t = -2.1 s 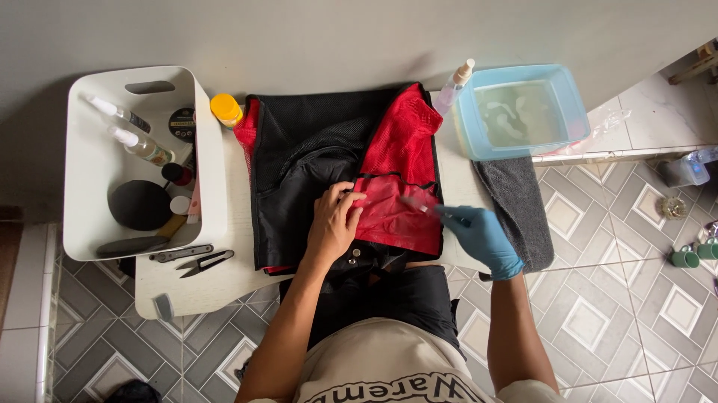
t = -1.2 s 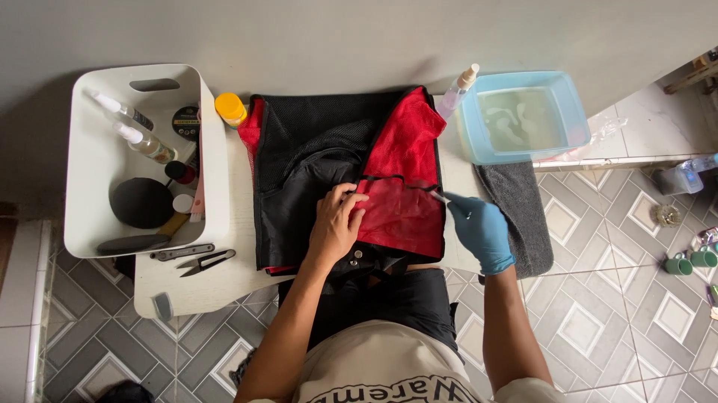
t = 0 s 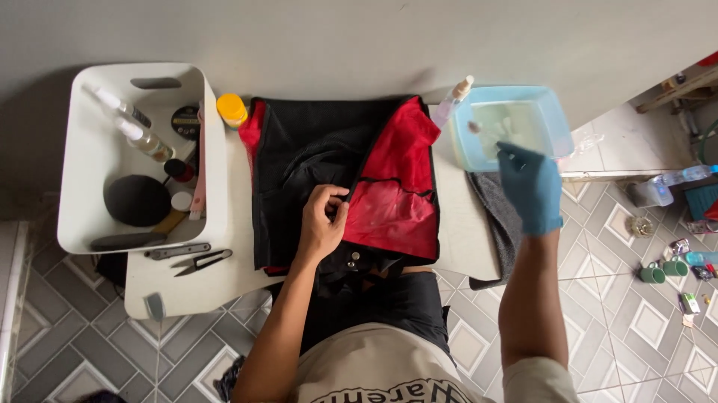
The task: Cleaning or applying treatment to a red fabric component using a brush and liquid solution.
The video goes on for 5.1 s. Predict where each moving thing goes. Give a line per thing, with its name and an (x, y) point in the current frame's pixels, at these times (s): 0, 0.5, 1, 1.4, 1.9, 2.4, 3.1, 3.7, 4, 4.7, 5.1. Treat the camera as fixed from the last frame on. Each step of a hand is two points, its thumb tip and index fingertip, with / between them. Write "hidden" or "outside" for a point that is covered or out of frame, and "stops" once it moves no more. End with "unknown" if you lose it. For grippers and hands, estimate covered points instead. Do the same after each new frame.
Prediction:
toothbrush: (494, 142) (385, 224) (372, 221) (399, 192) (388, 190) (375, 227) (406, 199) (398, 228) (400, 243) (455, 215) (454, 243)
right hand: (506, 154)/(500, 142) (400, 228)/(390, 219) (381, 227)/(373, 216) (405, 204)/(401, 193) (394, 202)/(389, 190) (383, 234)/(372, 221) (414, 211)/(409, 203) (414, 233)/(404, 225) (416, 249)/(405, 240) (468, 227)/(466, 220) (466, 247)/(464, 239)

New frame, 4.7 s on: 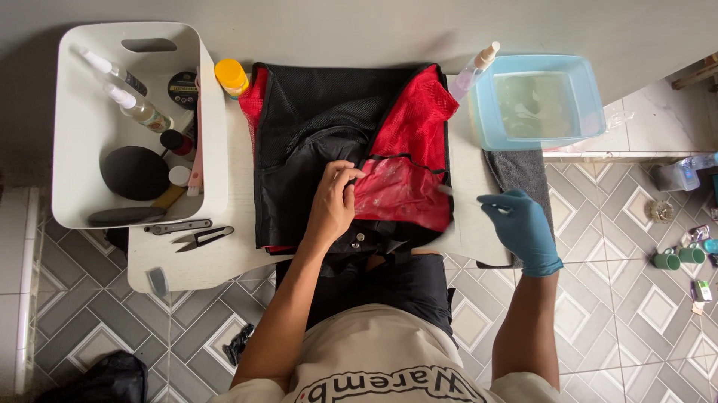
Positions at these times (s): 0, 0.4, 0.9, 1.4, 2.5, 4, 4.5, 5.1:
toothbrush: (469, 196) (465, 225) (449, 208) (424, 200) (386, 193) (395, 171) (411, 179) (427, 180)
left hand: (350, 188)/(363, 177) (351, 188)/(363, 176) (351, 188)/(363, 177) (352, 187)/(364, 177) (348, 188)/(361, 174) (330, 173)/(343, 155) stops
right hand: (481, 210)/(480, 202) (478, 230)/(476, 221) (466, 217)/(462, 203) (438, 211)/(433, 200) (398, 198)/(387, 188) (404, 181)/(398, 169) (425, 190)/(416, 182) (441, 191)/(434, 183)

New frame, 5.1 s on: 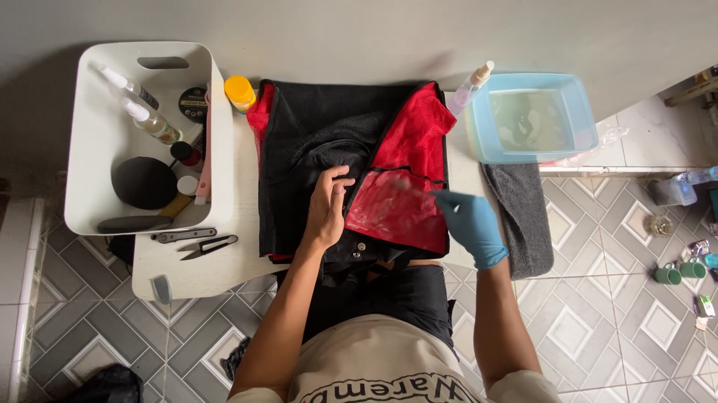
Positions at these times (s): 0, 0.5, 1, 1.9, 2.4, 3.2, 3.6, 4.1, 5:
toothbrush: (425, 193) (409, 225) (413, 224) (381, 236) (437, 221) (467, 272) (461, 240) (448, 221) (448, 205)
left hand: (337, 185)/(348, 170) (338, 186)/(349, 169) (339, 186)/(350, 172) (340, 185)/(351, 174) (361, 201)/(363, 183) stops
right hand: (439, 204)/(432, 196) (429, 228)/(424, 220) (430, 228)/(427, 222) (393, 234)/(390, 226) (447, 238)/(444, 228) (474, 254)/(471, 248) (471, 250)/(470, 240) (466, 237)/(460, 226) (459, 217)/(457, 207)

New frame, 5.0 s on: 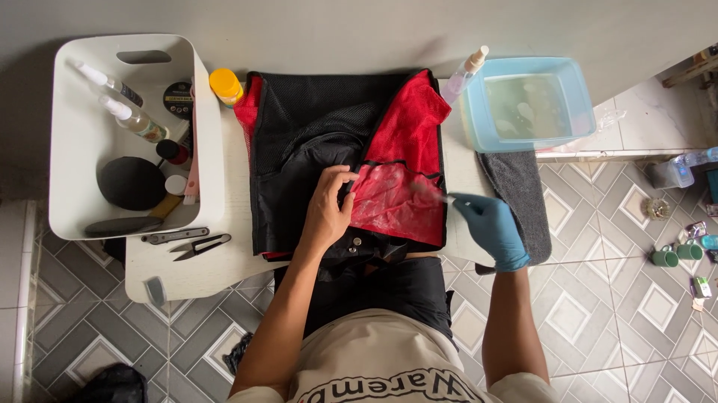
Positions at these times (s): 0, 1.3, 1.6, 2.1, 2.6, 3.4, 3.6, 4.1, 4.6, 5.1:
toothbrush: (444, 197) (400, 213) (383, 218) (382, 213) (399, 192) (450, 181) (448, 181) (446, 179) (443, 179) (448, 174)
left hand: (353, 197)/(357, 179) (352, 195)/(359, 179) (346, 187)/(351, 171) (327, 179)/(339, 165) (327, 179)/(340, 166) (391, 135)/(382, 115) (419, 95)/(400, 81) (405, 78)/(402, 94) (418, 109)/(411, 77) (388, 145)/(377, 121)
right hand: (456, 208)/(453, 198) (414, 217)/(406, 207) (394, 220)/(387, 213) (388, 217)/(382, 210) (411, 201)/(406, 193) (448, 195)/(455, 187) (448, 194)/(455, 187) (449, 191)/(453, 185) (446, 193)/(451, 188) (453, 192)/(453, 182)

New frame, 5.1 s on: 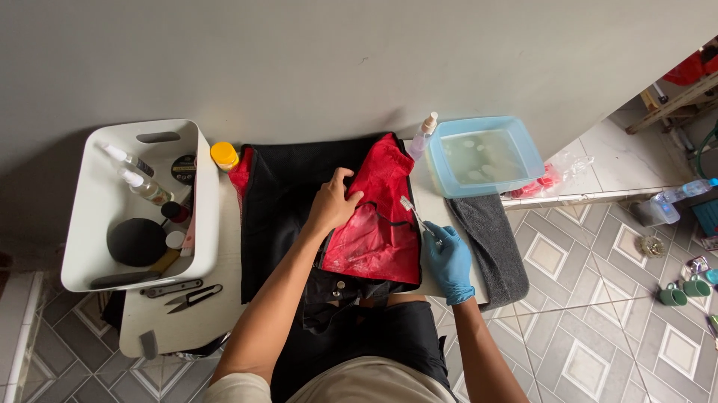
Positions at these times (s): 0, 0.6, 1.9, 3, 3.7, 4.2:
toothbrush: (418, 218) (390, 242) (387, 236) (375, 264) (429, 217) (435, 216)
left hand: (362, 196)/(352, 176) (343, 184)/(344, 174) (346, 190)/(346, 181) stops
right hand: (425, 235)/(424, 225) (406, 253)/(396, 241) (394, 243)/(389, 236) (385, 265)/(379, 258) (440, 237)/(436, 220) (470, 244)/(472, 230)

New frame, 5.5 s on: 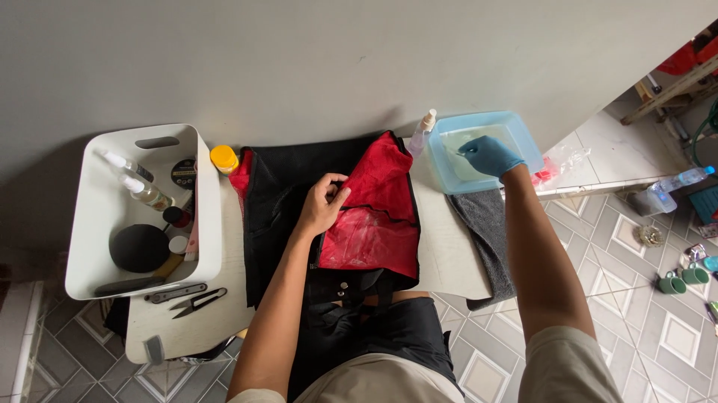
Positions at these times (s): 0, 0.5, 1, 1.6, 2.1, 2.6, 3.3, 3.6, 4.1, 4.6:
toothbrush: (463, 153) (489, 164) (439, 194) (382, 247) (392, 223) (362, 254) (360, 226) (358, 228) (356, 234) (341, 269)
right hand: (464, 151)/(459, 150) (491, 164)/(488, 161) (446, 197)/(442, 190) (397, 253)/(388, 251) (396, 230)/(391, 224) (369, 258)/(362, 255) (363, 233)/(357, 225) (355, 235)/(349, 230) (360, 242)/(354, 236) (346, 273)/(339, 267)

